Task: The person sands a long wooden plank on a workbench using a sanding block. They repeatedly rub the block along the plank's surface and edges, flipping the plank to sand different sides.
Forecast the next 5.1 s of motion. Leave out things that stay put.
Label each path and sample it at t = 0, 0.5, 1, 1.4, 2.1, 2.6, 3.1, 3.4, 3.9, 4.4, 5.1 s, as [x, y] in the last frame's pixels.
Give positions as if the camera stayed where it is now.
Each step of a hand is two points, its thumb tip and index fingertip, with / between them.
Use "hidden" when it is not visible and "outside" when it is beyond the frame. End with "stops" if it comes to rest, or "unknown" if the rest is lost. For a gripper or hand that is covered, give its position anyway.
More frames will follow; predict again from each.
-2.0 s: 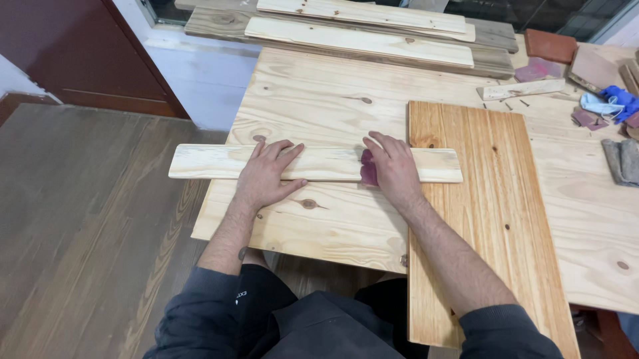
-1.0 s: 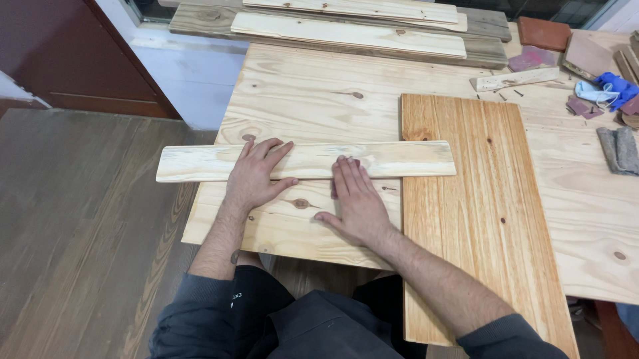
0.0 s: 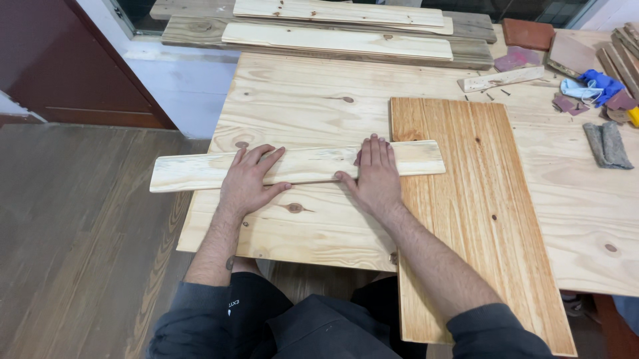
folded maroon sandpaper: [367, 156] [347, 175] [351, 177] [359, 178] [399, 167] [356, 178] [343, 161] [316, 178] [312, 176] [306, 154] [300, 155]
left hand: [291, 186]/[284, 150] [290, 185]/[284, 149] [290, 184]/[284, 147] [290, 185]/[285, 149] [290, 184]/[285, 148] [289, 184]/[284, 149] [290, 185]/[284, 149] [290, 184]/[285, 149] [291, 183]/[281, 143] [347, 168]/[312, 142] [348, 173]/[306, 143]
right hand: [329, 180]/[360, 146] [318, 207]/[347, 164] [324, 206]/[349, 162] [331, 205]/[358, 163] [364, 189]/[401, 155] [328, 206]/[355, 162] [314, 192]/[339, 151] [289, 214]/[312, 163] [311, 169]/[331, 126] [348, 150]/[359, 131] [351, 148]/[359, 132]

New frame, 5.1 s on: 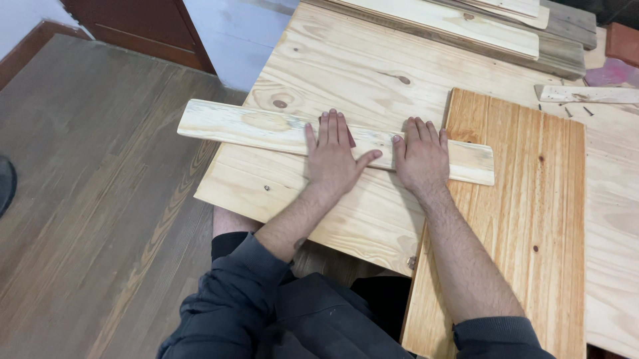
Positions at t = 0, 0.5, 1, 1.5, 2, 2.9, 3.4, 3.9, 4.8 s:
long pale wooden plank: [334, 141] [336, 140] [339, 140] [340, 143] [341, 143] [343, 144] stops
folded maroon sandpaper: [340, 133] [365, 155] [372, 163] [344, 145] [302, 125] [268, 118] [252, 119] [239, 134] [280, 144]
left hand: [387, 164]/[350, 121] [402, 191]/[363, 139] [406, 196]/[374, 143] [381, 177]/[349, 131] [349, 148]/[310, 115] [317, 134]/[276, 108] [295, 131]/[254, 107] [279, 146]/[233, 119] [309, 157]/[274, 119]

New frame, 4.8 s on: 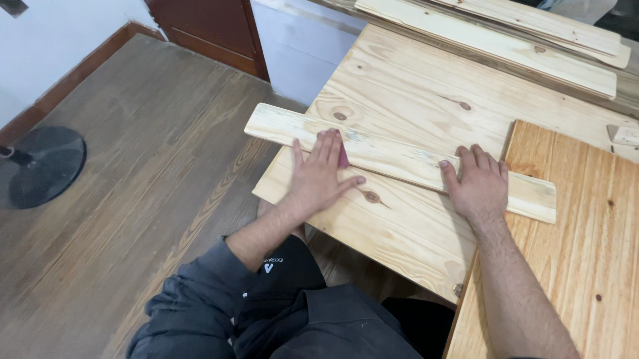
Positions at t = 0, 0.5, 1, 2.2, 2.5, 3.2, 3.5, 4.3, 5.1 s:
long pale wooden plank: [396, 160] [393, 158] [391, 156] [382, 156] [386, 158] [385, 154] stops
folded maroon sandpaper: [335, 151] [368, 141] [414, 163] [418, 166] [426, 162] [443, 156] [441, 156] [465, 159] [467, 165]
left hand: [362, 167]/[332, 127] [403, 171]/[374, 131] [438, 199]/[417, 145] [385, 171]/[387, 137] [387, 173]/[388, 139] [386, 169]/[384, 135] [386, 170]/[383, 136] stops
right hand: [443, 161]/[461, 149] [443, 161]/[464, 148] [443, 159]/[470, 143] [365, 198]/[411, 155] [371, 188]/[419, 153] [387, 182]/[435, 148] [392, 181]/[431, 149] [415, 177]/[455, 151] [415, 191]/[457, 160]

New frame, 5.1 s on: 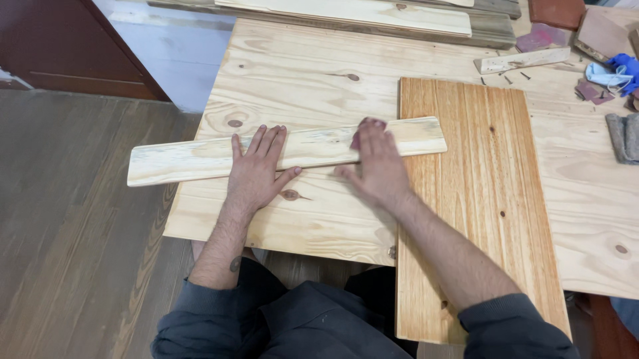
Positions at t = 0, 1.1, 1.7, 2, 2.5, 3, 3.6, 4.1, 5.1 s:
folded maroon sandpaper: [367, 136] [366, 153] [413, 127] [399, 147] [416, 129] [409, 124] [346, 152] [323, 156] [307, 154]
right hand: [330, 176]/[359, 133] [331, 194]/[366, 143] [370, 158]/[404, 123] [360, 177]/[396, 138] [375, 156]/[410, 124] [365, 148]/[400, 117] [314, 189]/[345, 145] [294, 202]/[319, 147] [284, 200]/[304, 146]

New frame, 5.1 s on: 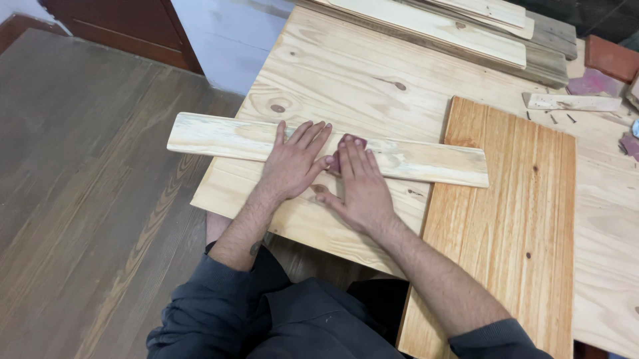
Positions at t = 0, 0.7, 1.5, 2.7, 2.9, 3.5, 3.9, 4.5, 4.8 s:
folded maroon sandpaper: [346, 154] [343, 144] [362, 164] [350, 166] [310, 134] [340, 165] [342, 162] [294, 133] [283, 133]
left hand: [330, 156]/[332, 128] [390, 179]/[358, 137] [395, 204]/[366, 150] [381, 196]/[354, 145] [357, 157]/[318, 121] [370, 194]/[343, 145] [375, 194]/[346, 145] [336, 149]/[294, 119] [322, 154]/[288, 123]
right hand: [315, 194]/[344, 145] [379, 145]/[396, 125] stops

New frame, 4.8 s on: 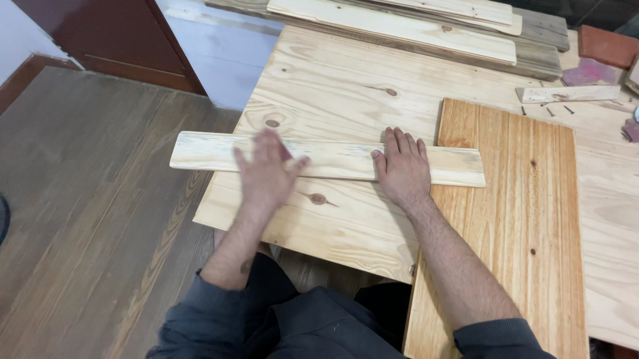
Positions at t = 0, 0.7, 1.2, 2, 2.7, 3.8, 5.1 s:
folded maroon sandpaper: [275, 148] [285, 171] [246, 166] [300, 170] [309, 142] [369, 156] [402, 158]
left hand: [313, 166]/[280, 138] [315, 187]/[277, 151] [282, 174]/[237, 148] [333, 188]/[288, 150] [352, 160]/[315, 129] [340, 178]/[330, 137] [337, 176]/[327, 137]
right hand: [374, 152]/[387, 131] [374, 153]/[386, 131] [372, 150]/[385, 129] [373, 149]/[386, 128] [374, 151]/[388, 127] [327, 194]/[361, 149] [362, 189]/[397, 149]

